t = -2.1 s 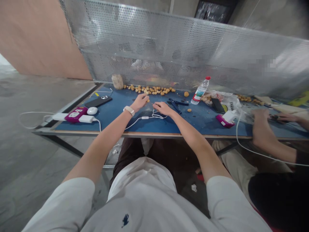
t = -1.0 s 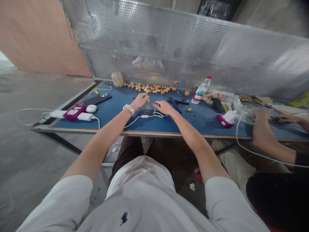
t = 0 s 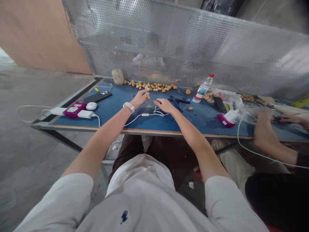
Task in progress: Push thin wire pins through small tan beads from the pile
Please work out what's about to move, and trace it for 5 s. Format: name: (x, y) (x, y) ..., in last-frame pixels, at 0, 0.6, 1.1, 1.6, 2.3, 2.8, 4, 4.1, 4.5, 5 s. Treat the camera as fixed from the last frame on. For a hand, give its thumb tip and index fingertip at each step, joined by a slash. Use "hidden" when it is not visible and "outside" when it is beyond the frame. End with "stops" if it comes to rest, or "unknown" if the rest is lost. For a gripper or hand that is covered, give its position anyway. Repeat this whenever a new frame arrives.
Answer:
left hand: (149, 94)/(144, 95) (148, 94)/(145, 95) (146, 90)/(146, 92) (145, 89)/(146, 92) (147, 90)/(147, 92) (147, 91)/(147, 92) (149, 86)/(148, 92) (150, 87)/(148, 93) stops
right hand: (152, 101)/(158, 105) (151, 100)/(158, 106) (151, 100)/(157, 105) (151, 96)/(157, 103) (150, 96)/(156, 103) (150, 97)/(156, 103) (150, 98)/(156, 104) (150, 97)/(156, 104) (150, 94)/(156, 104) (150, 97)/(157, 104)

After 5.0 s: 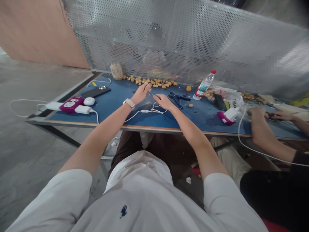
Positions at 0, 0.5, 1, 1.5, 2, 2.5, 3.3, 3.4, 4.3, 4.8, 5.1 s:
left hand: (151, 83)/(149, 90) (153, 83)/(148, 90) (154, 83)/(147, 90) (152, 86)/(147, 90) (150, 89)/(147, 92) stops

